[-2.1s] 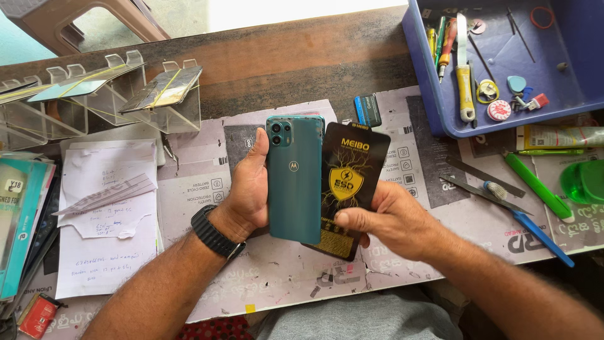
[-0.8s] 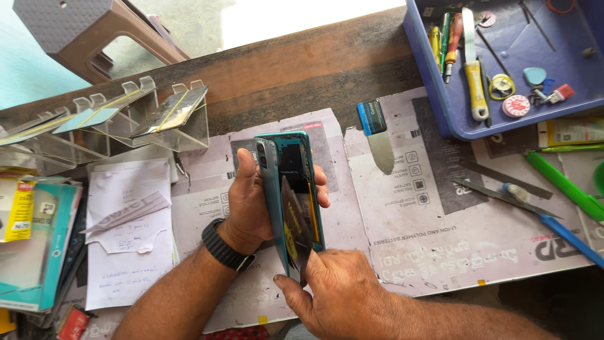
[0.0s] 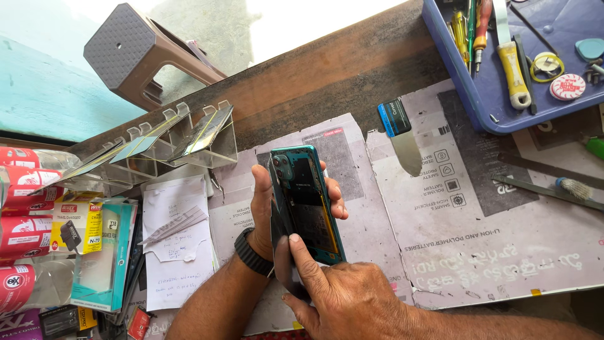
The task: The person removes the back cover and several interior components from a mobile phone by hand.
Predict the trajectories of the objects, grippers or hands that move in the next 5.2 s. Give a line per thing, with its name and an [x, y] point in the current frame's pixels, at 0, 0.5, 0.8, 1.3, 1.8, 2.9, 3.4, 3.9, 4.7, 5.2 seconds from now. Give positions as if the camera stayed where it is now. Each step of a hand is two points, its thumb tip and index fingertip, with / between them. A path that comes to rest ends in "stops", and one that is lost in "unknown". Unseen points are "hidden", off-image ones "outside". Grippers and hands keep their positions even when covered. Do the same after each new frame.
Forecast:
teal Motorola phone: [308, 204] [306, 202] [305, 203] [316, 213] [333, 222] [333, 239] [328, 244] [337, 232] [332, 241] [333, 240]
black and yellow MEIBO card: [284, 247] [281, 243] [278, 242] [353, 213] [373, 189] [368, 185] [365, 192] [367, 187] stops
left hand: [252, 169]/[322, 166] [248, 167]/[324, 163] [248, 166]/[323, 163] [270, 172]/[335, 179] [300, 178]/[345, 183] [317, 192]/[353, 213] [320, 196]/[354, 223] [325, 192]/[354, 214] [322, 189]/[354, 222] [322, 190]/[354, 217]
right hand: [292, 305]/[296, 236] [292, 302]/[294, 233] [293, 301]/[294, 230] [346, 240]/[348, 211] [373, 179]/[359, 172] [370, 172]/[357, 159] [367, 182]/[355, 170] [363, 174]/[352, 165] [372, 176]/[358, 161] [373, 178]/[362, 162]

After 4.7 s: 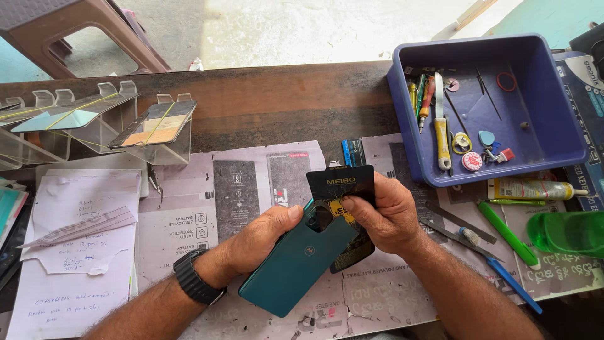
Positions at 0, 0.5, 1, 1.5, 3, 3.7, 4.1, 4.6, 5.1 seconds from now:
black and yellow MEIBO card: [346, 212] [344, 210] [342, 212] [341, 206] [342, 205] [334, 211] [331, 217] [326, 221] [327, 222]
left hand: [298, 207]/[320, 242] [297, 207]/[321, 237] [310, 220]/[319, 245] [301, 219]/[331, 234] [301, 215]/[321, 240] [297, 213]/[321, 238] [304, 219]/[322, 245] [304, 216]/[328, 239] [308, 215]/[318, 253]
right hand: [348, 201]/[338, 185] [348, 203]/[339, 187] [346, 205]/[338, 193] [345, 203]/[337, 186] [355, 196]/[348, 185] [349, 202]/[345, 191] [346, 208]/[343, 201] [339, 213]/[335, 204] [341, 217]/[336, 207]

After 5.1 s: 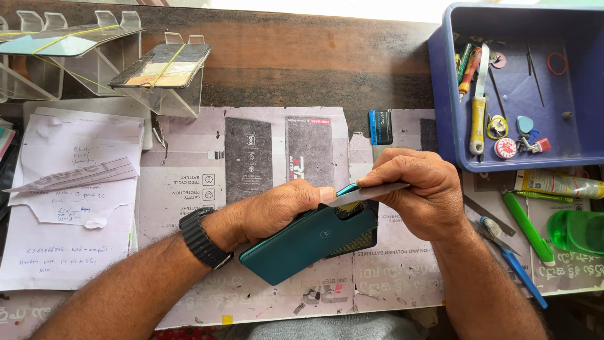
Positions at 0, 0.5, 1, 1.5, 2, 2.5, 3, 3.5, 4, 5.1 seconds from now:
teal Motorola phone: [308, 240] [308, 240] [309, 239] [310, 238] [309, 233] [305, 203] [302, 187] [301, 188] [300, 193] [302, 210]
black and yellow MEIBO card: [352, 200] [355, 204] [353, 202] [354, 198] [337, 179] [299, 138] [315, 148] [315, 152] [332, 168] [346, 211]
left hand: [328, 189]/[332, 230] [328, 192]/[336, 229] [331, 189]/[341, 225] [331, 188]/[336, 226] [332, 210]/[349, 189] [301, 167]/[324, 160] [279, 141]/[314, 146] [282, 143]/[314, 149] [316, 194]/[315, 147] [320, 178]/[336, 167]
right hand: [368, 196]/[364, 184] [367, 194]/[365, 184] [366, 195]/[364, 185] [366, 193]/[363, 183] [373, 185]/[365, 156] [357, 181]/[358, 175] [343, 187]/[345, 182] [336, 192]/[333, 189] [344, 199]/[338, 199] [343, 179]/[336, 129]

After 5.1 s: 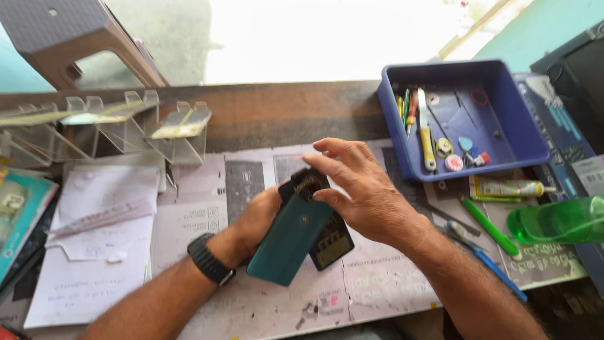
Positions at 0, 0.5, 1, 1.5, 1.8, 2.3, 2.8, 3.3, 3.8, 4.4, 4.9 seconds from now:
teal Motorola phone: [291, 232] [291, 244] [288, 244] [288, 245] [289, 245] [289, 246] [290, 249] [289, 246] [297, 230] [305, 231] [296, 230]
black and yellow MEIBO card: [327, 229] [328, 248] [319, 247] [327, 239] [328, 237] [327, 236] [329, 238] [326, 231] [315, 198] [318, 197] [313, 198]
left hand: [302, 204]/[315, 195] [291, 191]/[314, 207] [297, 191]/[321, 212] [299, 194]/[318, 219] [301, 194]/[318, 220] [307, 204]/[319, 222] [314, 218]/[321, 224] [313, 221]/[319, 214] [302, 207]/[321, 212] [305, 191]/[329, 199] [301, 208]/[317, 208]
right hand: [317, 197]/[305, 160] [301, 199]/[289, 194] [303, 203]/[291, 200] [303, 204]/[287, 205] [300, 204]/[290, 204] [302, 206]/[290, 202] [298, 211]/[281, 211] [290, 208]/[276, 198] [517, 252]/[411, 243] [478, 295]/[418, 229] [453, 271]/[386, 215]

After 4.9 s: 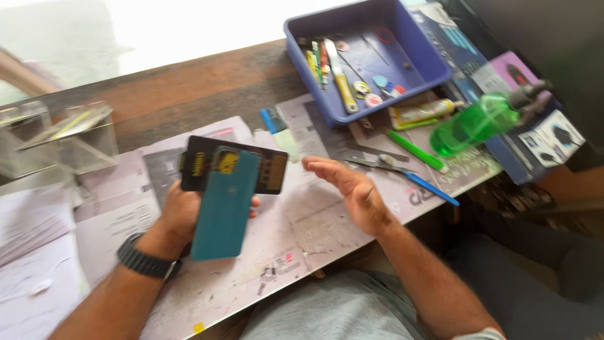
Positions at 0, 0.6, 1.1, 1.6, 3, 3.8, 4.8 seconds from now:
teal Motorola phone: [226, 203] [223, 201] [214, 218] [221, 221] [208, 189] [195, 179] [233, 189]
black and yellow MEIBO card: [235, 166] [231, 165] [211, 183] [210, 183] [260, 211] [242, 227] [288, 160]
left hand: [223, 178]/[243, 176] [228, 185]/[240, 176] [211, 169]/[242, 185] [225, 177]/[241, 192] [170, 149]/[217, 151] [141, 147]/[194, 135] [177, 152]/[234, 161]
right hand: [371, 193]/[311, 164] [259, 208]/[254, 164] [203, 168]/[197, 167] [196, 171]/[197, 169] [259, 201]/[253, 195] [247, 225]/[237, 216] [290, 160]/[287, 151]

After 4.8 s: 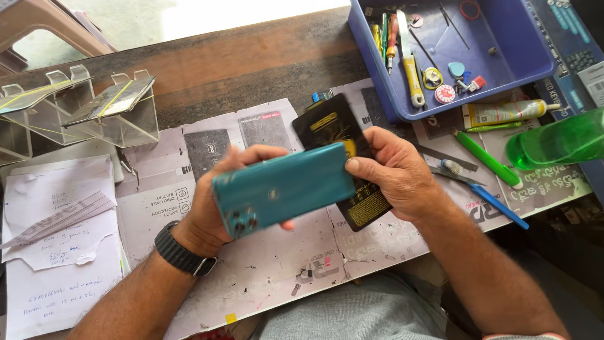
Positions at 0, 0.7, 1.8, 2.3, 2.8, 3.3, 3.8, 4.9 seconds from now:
black and yellow MEIBO card: [347, 161] [331, 145] [328, 151] [328, 158] [326, 154] [332, 164] [329, 164] [323, 157]
left hand: [227, 143]/[287, 155] [264, 153]/[313, 165] [271, 155]/[309, 168] [269, 155]/[305, 170] [266, 152]/[303, 163] [271, 156]/[304, 166] [267, 153]/[301, 166] [262, 150]/[300, 162]
right hand: [351, 161]/[347, 149] [344, 146]/[337, 141] [329, 156]/[318, 138] [330, 162]/[313, 138] [326, 159]/[316, 149] [333, 171]/[324, 166] [328, 167]/[317, 164] [326, 162]/[313, 158]

